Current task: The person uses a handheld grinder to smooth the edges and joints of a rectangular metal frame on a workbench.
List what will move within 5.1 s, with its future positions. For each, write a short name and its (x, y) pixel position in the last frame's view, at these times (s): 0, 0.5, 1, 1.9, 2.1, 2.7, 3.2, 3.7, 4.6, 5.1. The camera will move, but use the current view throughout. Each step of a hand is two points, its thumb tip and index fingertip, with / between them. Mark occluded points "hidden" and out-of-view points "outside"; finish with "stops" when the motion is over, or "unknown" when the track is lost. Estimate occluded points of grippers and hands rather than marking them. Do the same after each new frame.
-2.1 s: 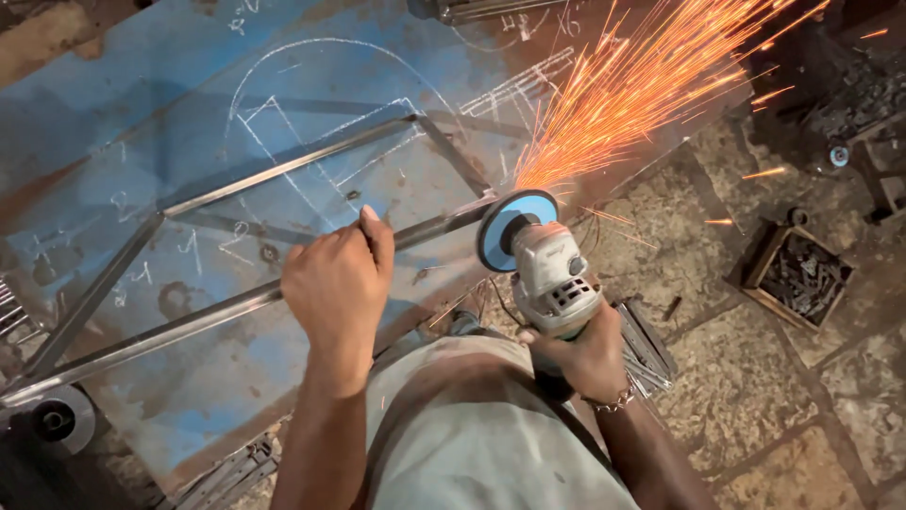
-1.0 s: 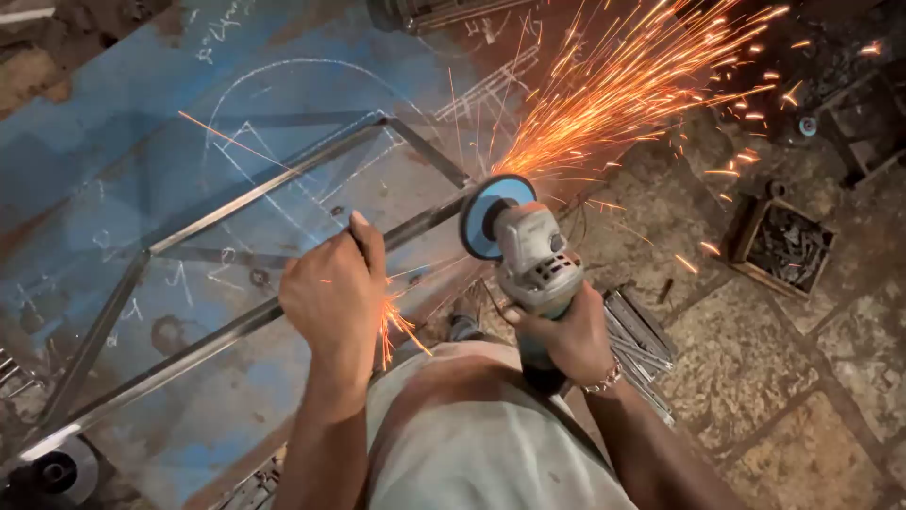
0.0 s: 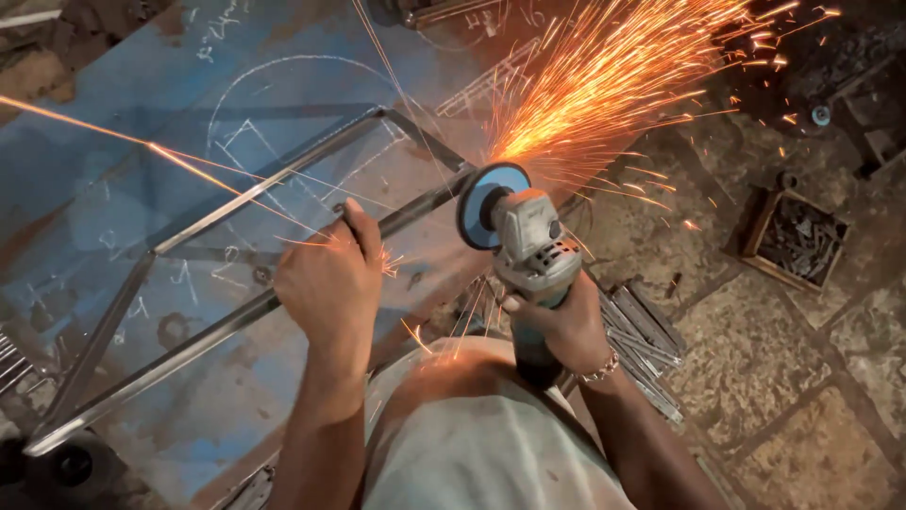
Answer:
angle grinder with blue disc: (535, 251) (530, 245) (533, 257) (540, 255) (548, 260) (551, 255) (567, 255) (555, 262) (545, 264) (537, 272)
right hand: (506, 306)/(523, 260) (505, 304)/(525, 255) (506, 310)/(525, 259) (518, 315)/(538, 262) (522, 316)/(537, 268) (518, 310)/(541, 264) (533, 303)/(552, 272) (529, 318)/(550, 270) (512, 319)/(538, 268) (516, 323)/(540, 271)

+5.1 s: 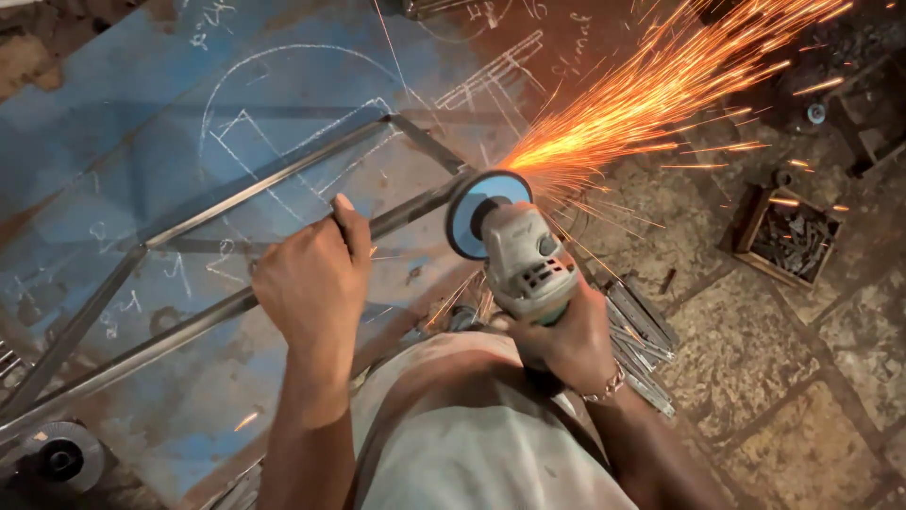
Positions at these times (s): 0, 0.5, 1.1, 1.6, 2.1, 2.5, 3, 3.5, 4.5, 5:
angle grinder with blue disc: (528, 266) (537, 250) (522, 258) (546, 254) (568, 263) (561, 243) (553, 248) (547, 242) (566, 233) (546, 254)
welded square-tube metal frame: (238, 303) (237, 307) (240, 305) (235, 306) (229, 309) (235, 317) stops
left hand: (341, 201)/(339, 248) (339, 199)/(339, 248) (343, 203)/(341, 252) (335, 200)/(334, 247) (334, 204)/(332, 255) (342, 216)/(340, 265) (344, 219)/(343, 266) (347, 221)/(344, 267) (341, 219)/(336, 264) (347, 223)/(343, 269)
right hand: (507, 318)/(531, 265) (511, 312)/(536, 255) (494, 318)/(519, 266) (514, 309)/(543, 270) (532, 318)/(554, 277) (518, 297)/(546, 257) (512, 301)/(540, 258) (505, 294)/(543, 252) (520, 282)/(557, 248) (503, 307)/(547, 259)

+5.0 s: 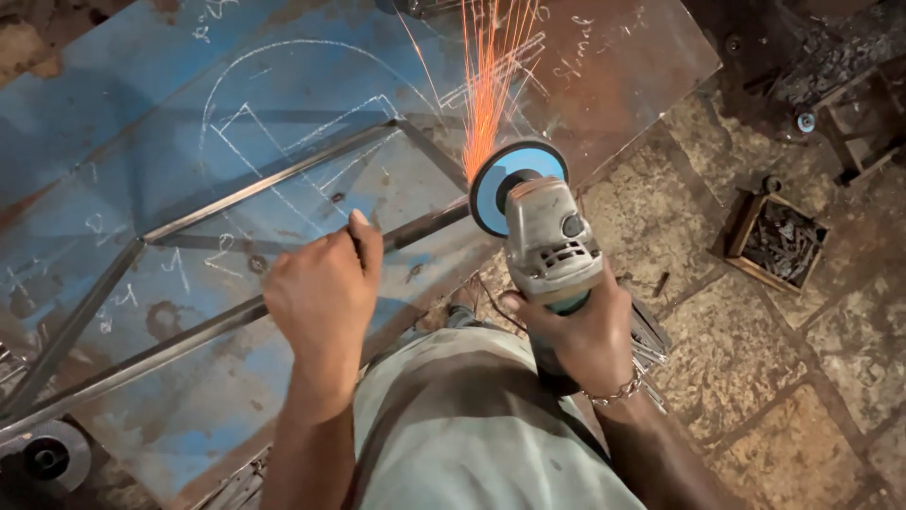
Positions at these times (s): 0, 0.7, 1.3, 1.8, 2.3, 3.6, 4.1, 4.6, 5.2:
angle grinder with blue disc: (551, 248) (561, 238) (553, 246) (541, 256) (552, 246) (600, 252) (558, 238) (539, 228) (536, 207)
welded square-tube metal frame: (246, 312) (249, 315) (247, 318) (247, 316) (249, 315) (135, 238) (151, 181) (166, 175) (165, 181)
left hand: (355, 215)/(350, 262) (356, 218)/(352, 263) (357, 221)/(354, 267) (358, 219)/(353, 262) (357, 219)/(353, 262) (307, 158)/(276, 212) (315, 130)/(283, 187) stops
right hand: (509, 300)/(551, 253) (512, 289)/(566, 239) (508, 298)/(544, 259) (500, 305)/(543, 262) (507, 297)/(549, 257) (585, 296)/(595, 253) (581, 283)/(536, 259) (580, 256)/(513, 253) (575, 228)/(514, 229)

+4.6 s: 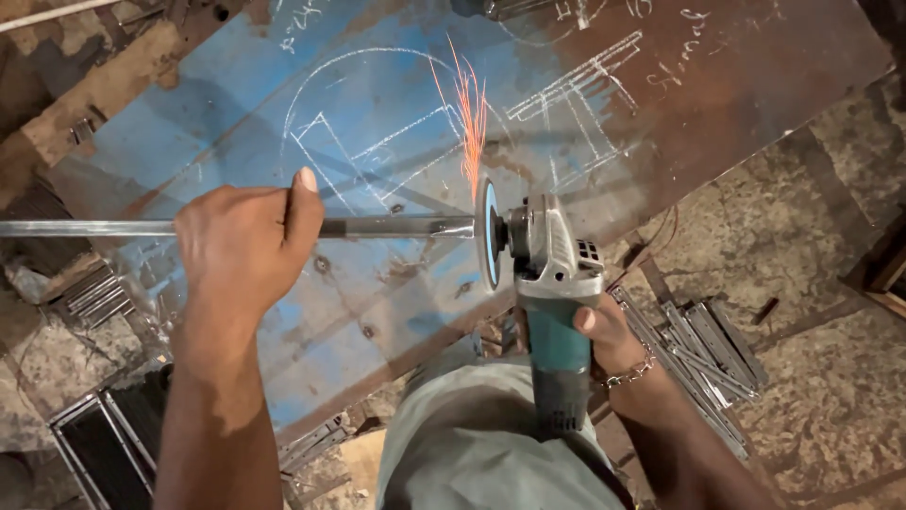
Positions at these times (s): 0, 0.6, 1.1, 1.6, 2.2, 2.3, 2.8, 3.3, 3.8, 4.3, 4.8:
angle grinder with blue disc: (553, 276) (549, 255) (548, 251) (563, 238) (558, 303) (544, 306) (509, 293) (532, 279) (555, 271) (611, 288) (562, 290)
welded square-tube metal frame: (164, 229) (167, 233) (171, 235) (170, 230) (165, 239) (165, 239) (165, 239) (163, 237) (162, 234) (210, 215) (230, 240)
left hand: (310, 177)/(286, 228) (311, 180)/(284, 230) (312, 184)/(285, 229) (276, 167)/(282, 195) (192, 147)/(216, 193) (195, 148)/(216, 196) (211, 149)/(223, 199) (205, 152)/(220, 200) (197, 148)/(215, 197) (138, 160)/(191, 192) (227, 191)/(214, 227)
right hand: (587, 318)/(528, 296) (579, 290)/(531, 272) (577, 273)/(530, 259) (563, 272)/(560, 251) (527, 367)/(554, 304) (510, 368)/(536, 300) (470, 357)/(503, 288) (494, 350)/(512, 303) (528, 336)/(561, 285) (579, 352)/(603, 288) (579, 360)/(583, 265)

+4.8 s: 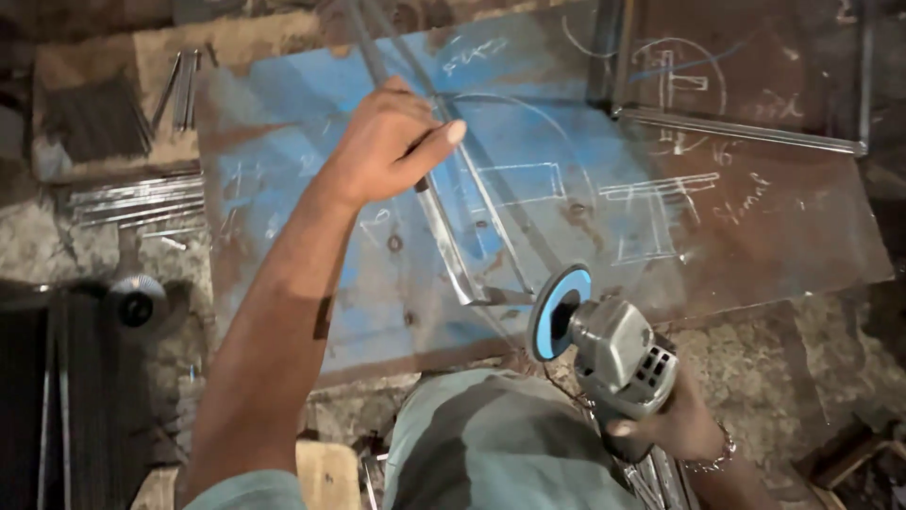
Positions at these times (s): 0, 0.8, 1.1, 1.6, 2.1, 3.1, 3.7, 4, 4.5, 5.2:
angle grinder with blue disc: (619, 357) (573, 333) (570, 326) (570, 324) (569, 327) (611, 366) (609, 367) (577, 363) (544, 370) (660, 390)
welded square-tube metal frame: (425, 170) (416, 174) (415, 173) (423, 178) (429, 179) (398, 177) (406, 188) (407, 195) (413, 191) (392, 141)
left hand: (457, 131)/(414, 155) (452, 122)/(411, 156) (455, 128)/(414, 158) (455, 125)/(412, 159) (464, 127)/(418, 158) (427, 111)/(400, 148) (432, 123)/(403, 166) (436, 128)/(403, 169) (436, 120)/(411, 164) (512, 147)/(468, 189)
right hand: (617, 426)/(642, 343) (588, 417)/(585, 311) (591, 409)/(584, 304) (599, 405)/(579, 306) (604, 408)/(582, 320) (627, 446)/(626, 358) (621, 435)/(633, 361) (586, 442)/(586, 345) (530, 434)/(558, 330) (616, 442)/(646, 404)

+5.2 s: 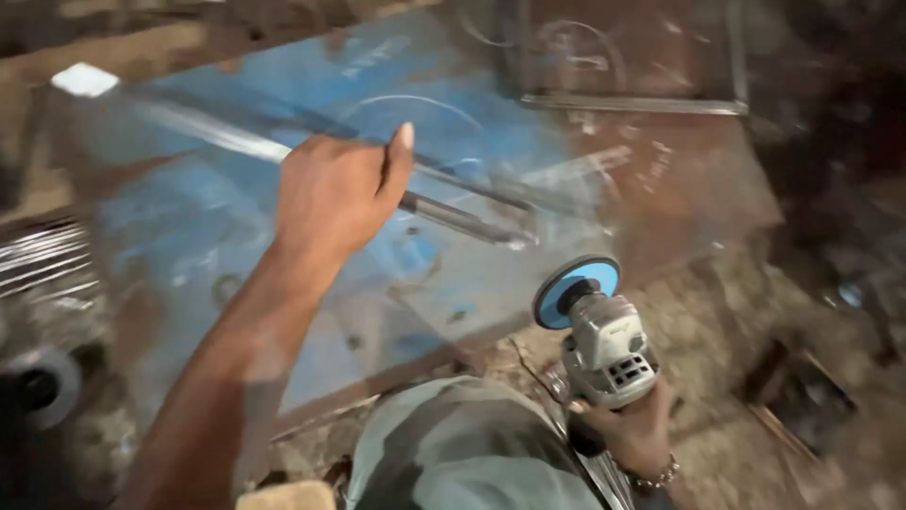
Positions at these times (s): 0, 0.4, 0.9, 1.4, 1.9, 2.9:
angle grinder with blue disc: (606, 347) (633, 373) (613, 356) (609, 364) (613, 352) (627, 375)
welded square-tube metal frame: (276, 153) (327, 255) (334, 270) (332, 269) (331, 270) (338, 292)
left hand: (414, 139)/(378, 190) (447, 201)/(418, 241) (455, 221)/(427, 256) (454, 220)/(424, 257) (455, 219)/(427, 257) (461, 248)/(431, 281)
right hand: (573, 405)/(596, 362) (610, 422)/(631, 376) (606, 398)/(604, 347) (600, 408)/(601, 359) (614, 397)/(607, 351) (613, 412)/(619, 374)

